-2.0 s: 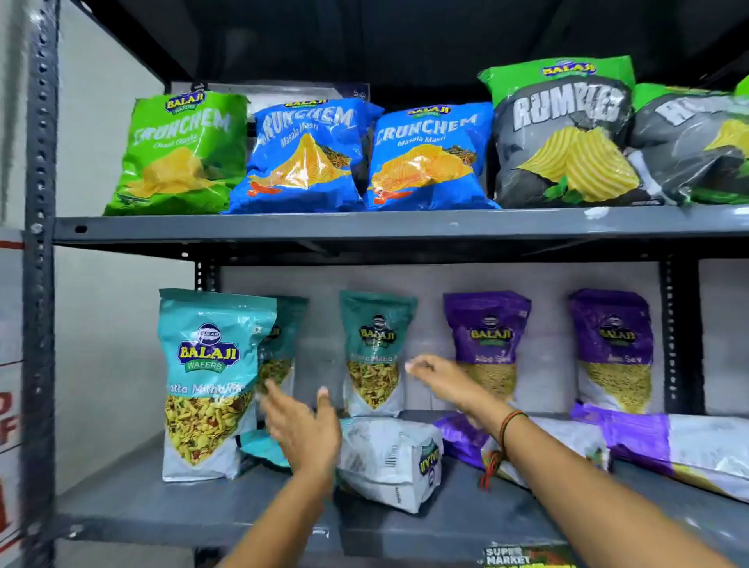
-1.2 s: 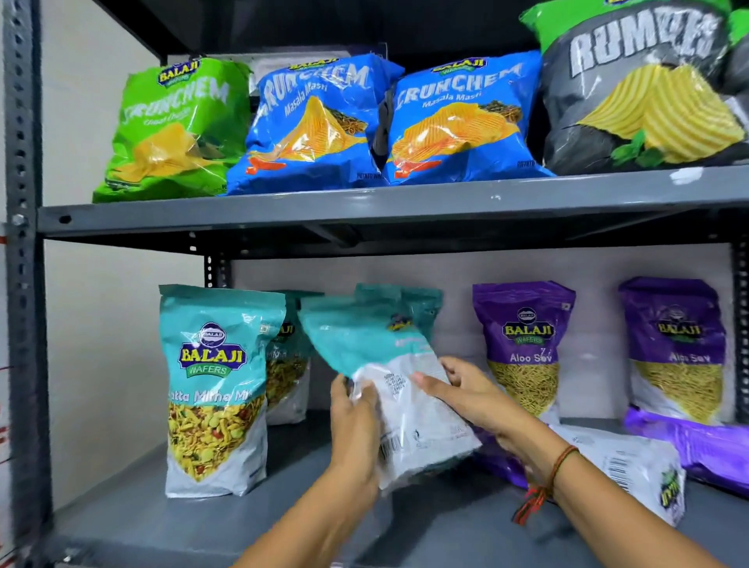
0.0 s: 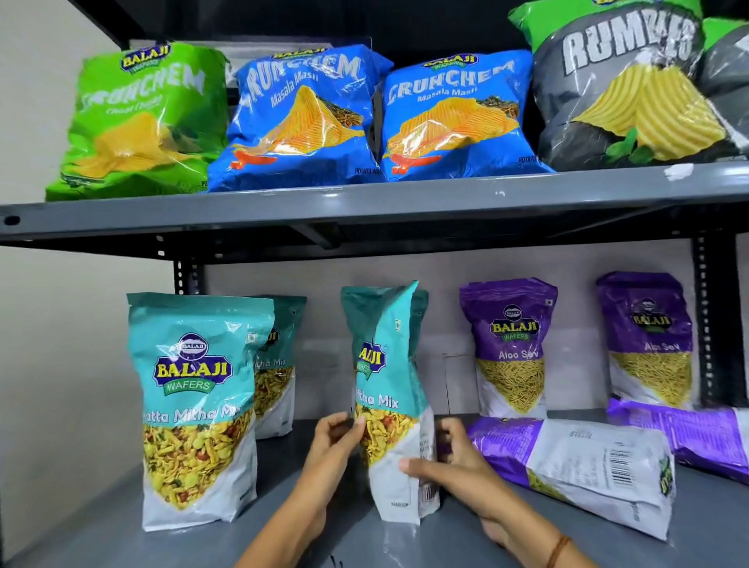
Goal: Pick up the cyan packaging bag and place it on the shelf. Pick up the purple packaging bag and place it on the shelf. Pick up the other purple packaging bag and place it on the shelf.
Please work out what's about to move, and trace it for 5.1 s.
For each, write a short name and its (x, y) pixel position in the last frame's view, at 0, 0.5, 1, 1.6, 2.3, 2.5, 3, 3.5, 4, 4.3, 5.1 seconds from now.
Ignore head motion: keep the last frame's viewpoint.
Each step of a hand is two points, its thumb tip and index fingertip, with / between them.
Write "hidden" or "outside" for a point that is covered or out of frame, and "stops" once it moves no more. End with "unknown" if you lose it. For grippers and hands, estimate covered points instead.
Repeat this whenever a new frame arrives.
cyan Balaji Khatta Mitha Mix bag: (392, 404) (390, 392) (380, 394) (358, 396) stops
purple Balaji Aloo Sev bag: (579, 466) (579, 466) (579, 466) (556, 461) (542, 354) (531, 393) (543, 392) (546, 389) (539, 384) (549, 382) (549, 382)
purple Balaji Aloo Sev bag: (699, 436) (699, 436) (699, 436) (699, 436) (699, 436) (699, 436) (699, 436) (699, 436) (699, 436) (699, 436) outside
left hand: (365, 423)/(360, 421) (401, 474)/(385, 430) (414, 437)/(345, 387) (574, 467)/(568, 466) (533, 377)/(540, 354) (519, 416)/(522, 400) (511, 400)/(560, 417) (545, 388)/(517, 395) (591, 434)/(521, 402) (672, 366)/(560, 317) outside
right hand: (399, 471)/(420, 437) (411, 459)/(416, 411) (410, 446)/(433, 387) (582, 415)/(583, 431) (588, 389)/(598, 359) (582, 441)/(592, 402) (590, 462)/(575, 411) (598, 449)/(581, 418) (592, 434)/(577, 419) (651, 382)/(639, 352) outside

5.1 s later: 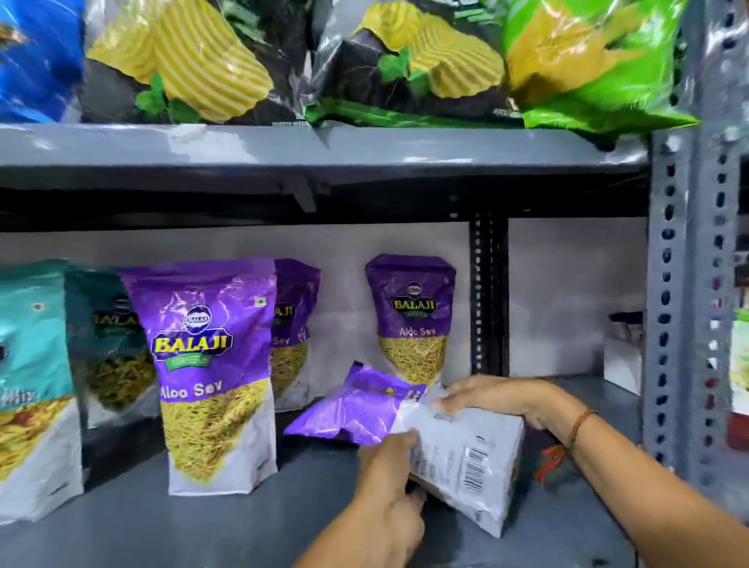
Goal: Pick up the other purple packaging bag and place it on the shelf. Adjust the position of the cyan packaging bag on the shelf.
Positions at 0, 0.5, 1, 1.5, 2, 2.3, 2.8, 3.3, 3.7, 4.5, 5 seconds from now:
cyan Balaji Khatta Mitha Mix bag: (33, 398) (33, 398) (33, 398) (33, 398) (33, 398) (33, 398) (33, 398) (33, 398) (33, 398) (33, 398) (63, 391)
purple Balaji Aloo Sev bag: (211, 378) (211, 378) (211, 378) (211, 378) (211, 378) (211, 378) (211, 378) (211, 378) (226, 375) (221, 383) (226, 380)
purple Balaji Aloo Sev bag: (415, 439) (427, 365) (423, 367) (431, 360) (428, 359) (426, 360) (427, 365) (446, 364) stops
left hand: (420, 443)/(415, 428) (391, 371)/(402, 349) (376, 368)/(424, 388) (419, 406)/(378, 374) (426, 439)/(406, 399) (424, 449)/(405, 407) (433, 463)/(399, 405) (162, 393)/(121, 363) (196, 483)/(210, 416) (147, 457)/(125, 383) outside
right hand: (430, 408)/(433, 417) (445, 376)/(454, 360) (406, 451)/(444, 395) (462, 415)/(463, 391) (449, 424)/(457, 386) (445, 443)/(450, 397) (439, 447)/(465, 375) (257, 417)/(305, 345) (201, 466)/(255, 408) (211, 430)/(281, 342) (4, 484)/(104, 386)

